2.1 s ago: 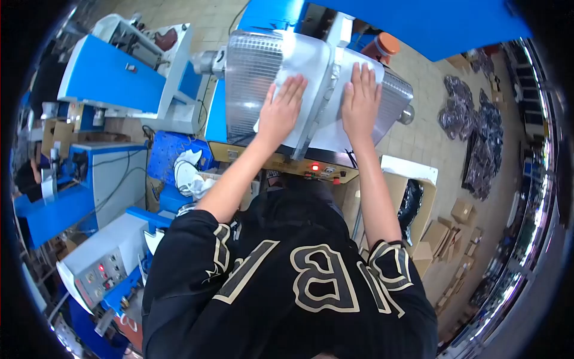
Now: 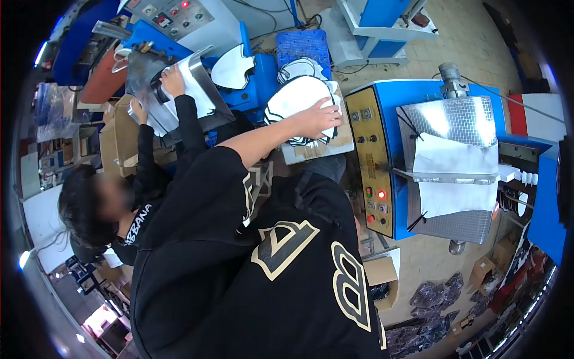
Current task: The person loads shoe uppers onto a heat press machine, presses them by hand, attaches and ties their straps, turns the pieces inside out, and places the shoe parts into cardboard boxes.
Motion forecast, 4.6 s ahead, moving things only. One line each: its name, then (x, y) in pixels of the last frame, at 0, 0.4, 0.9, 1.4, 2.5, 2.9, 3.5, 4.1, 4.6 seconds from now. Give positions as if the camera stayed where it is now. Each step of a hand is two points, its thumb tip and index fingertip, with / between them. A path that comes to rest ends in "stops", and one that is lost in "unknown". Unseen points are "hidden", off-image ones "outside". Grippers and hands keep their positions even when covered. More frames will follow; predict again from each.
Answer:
stack of white-lined shoe uppers: (296, 104) (292, 105) (297, 103) (297, 101) (292, 100) (289, 101) (298, 105) (300, 112) (300, 119)
left hand: (322, 136)/(338, 125) (319, 145)/(334, 132) (329, 136)/(337, 123) (329, 134)/(338, 120) (330, 120)/(333, 113) (326, 125)/(333, 118) (332, 133)/(336, 127) (309, 100)/(279, 76) (309, 109)/(286, 82)

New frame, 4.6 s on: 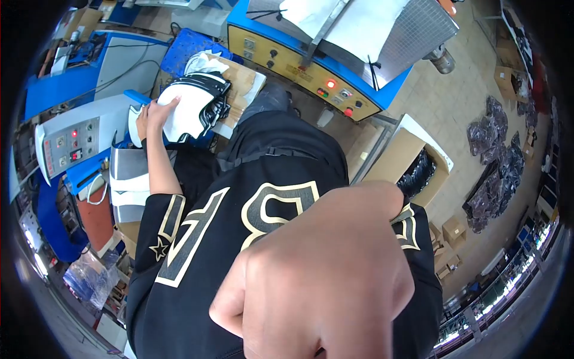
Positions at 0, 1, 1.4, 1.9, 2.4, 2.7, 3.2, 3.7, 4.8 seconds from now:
stack of white-lined shoe uppers: (188, 108) (188, 111) (188, 113) (187, 111) (189, 112) (188, 110) (181, 72) (208, 12) (239, 7)
left hand: (181, 98)/(157, 100) (178, 99)/(159, 103) (176, 100)/(168, 102) (171, 110)/(173, 102) (171, 109)/(171, 100) (170, 105)/(165, 95) (154, 69)/(156, 63) (187, 10)/(190, 11) (224, 3)/(216, 12)
right hand: (299, 324)/outside (271, 190)/(225, 186) (309, 116)/(301, 108) (346, 162)/(344, 159) (331, 136)/(330, 132) (344, 126)/(344, 123) (343, 102)/(346, 96) (346, 157)/(348, 153) outside

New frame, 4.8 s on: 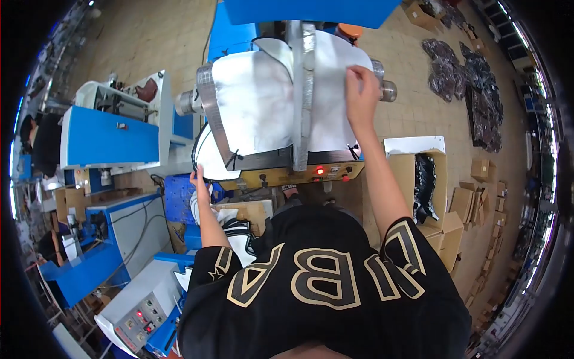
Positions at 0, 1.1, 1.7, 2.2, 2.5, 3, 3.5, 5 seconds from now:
black shoe upper with white lining: (276, 52) (276, 52) (276, 52) (276, 52) (276, 52) (276, 52) (286, 65) (422, 185)
left hand: (199, 165)/(195, 171) (247, 65)/(237, 65) (250, 77)/(238, 78) (250, 76)/(236, 77) (250, 74)/(236, 75) (255, 68)/(240, 68) (244, 70)/(229, 72) (409, 190)/(402, 184)
right hand: (349, 74)/(352, 69) (365, 49)/(364, 53) (372, 58)/(369, 62) (368, 49)/(364, 51) (368, 46)/(364, 47) (357, 45)/(357, 45) (344, 49)/(348, 55) (423, 197)/(419, 188)

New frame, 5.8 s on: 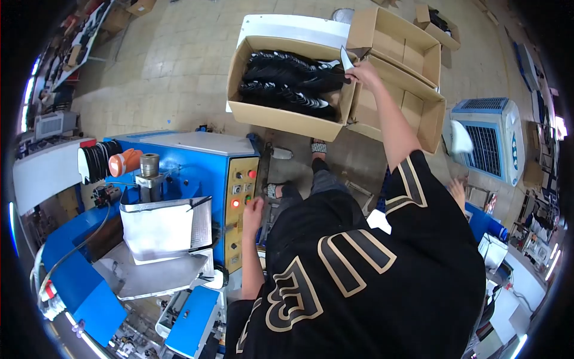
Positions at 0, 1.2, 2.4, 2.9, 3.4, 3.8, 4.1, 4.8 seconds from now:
black shoe upper with white lining: (346, 63) (396, 100) (265, 156) (225, 239) (220, 248) (227, 237) (224, 243) (179, 266)
left hand: (261, 200)/(261, 197) (278, 127)/(277, 132) (254, 169)/(258, 162) (214, 249)/(217, 243) (220, 261)/(217, 258) (224, 265)/(219, 261) (221, 254)/(223, 250) (179, 273)/(175, 270)
right hand: (347, 71)/(347, 73) (357, 72)/(352, 71) (284, 183)/(265, 178) (210, 234)/(210, 227) (213, 246)/(210, 242) (227, 225)/(220, 228) (212, 240)/(212, 235) (173, 259)/(170, 256)

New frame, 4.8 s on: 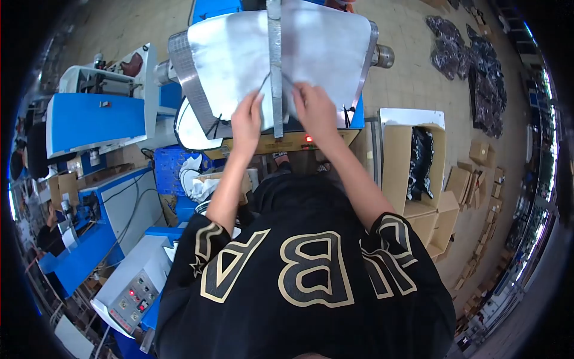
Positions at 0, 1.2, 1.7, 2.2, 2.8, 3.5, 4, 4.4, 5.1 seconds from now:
black shoe upper with white lining: (276, 101) (268, 30) (270, 25) (273, 23) (275, 22) (275, 23) (272, 30) (271, 27) hidden
left hand: (258, 98)/(255, 89) (264, 50)/(262, 18) (261, 46)/(265, 21) (261, 45)/(263, 18) (260, 44)/(263, 20) (260, 46)/(259, 21) (263, 16)/(259, 19) (259, 8)/(249, 19) (255, 22)/(247, 12)
right hand: (296, 94)/(299, 88) (289, 51)/(283, 9) (289, 45)/(282, 7) (293, 43)/(286, 13) (293, 43)/(291, 7) (291, 44)/(290, 10) (283, 7)/(287, 11) (290, 6)/(296, 13) (301, 10)/(301, 8)

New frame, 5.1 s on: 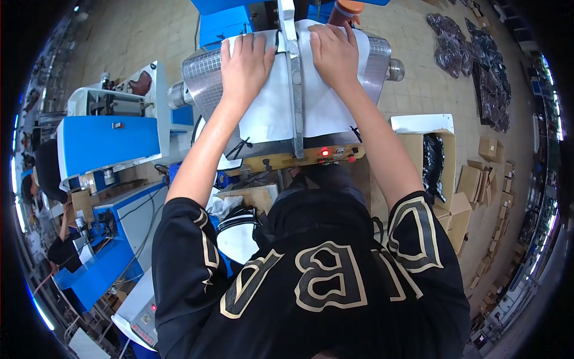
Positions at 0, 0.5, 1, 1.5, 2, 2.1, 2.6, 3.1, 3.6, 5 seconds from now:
black shoe upper with white lining: hidden hidden hidden (440, 201) (442, 201) (442, 200) (465, 211) (476, 214) (465, 206) (459, 206)
left hand: (271, 48)/(262, 36) (262, 113)/(248, 91) (275, 138)/(253, 119) (280, 137)/(259, 117) (322, 194)/(302, 179) (332, 203)/(313, 185) (397, 192)/(387, 181) (454, 203)/(449, 208) (442, 208)/(440, 204) (447, 215)/(450, 206)
right hand: (316, 34)/(315, 31) (348, 26)/(342, 29) (381, 154)/(372, 158) (416, 210)/(414, 208) (443, 206)/(447, 203) (444, 204)/(446, 202) (468, 213)/(468, 216) (476, 211)/(476, 217) (468, 211)/(468, 213) (455, 209)/(455, 205)

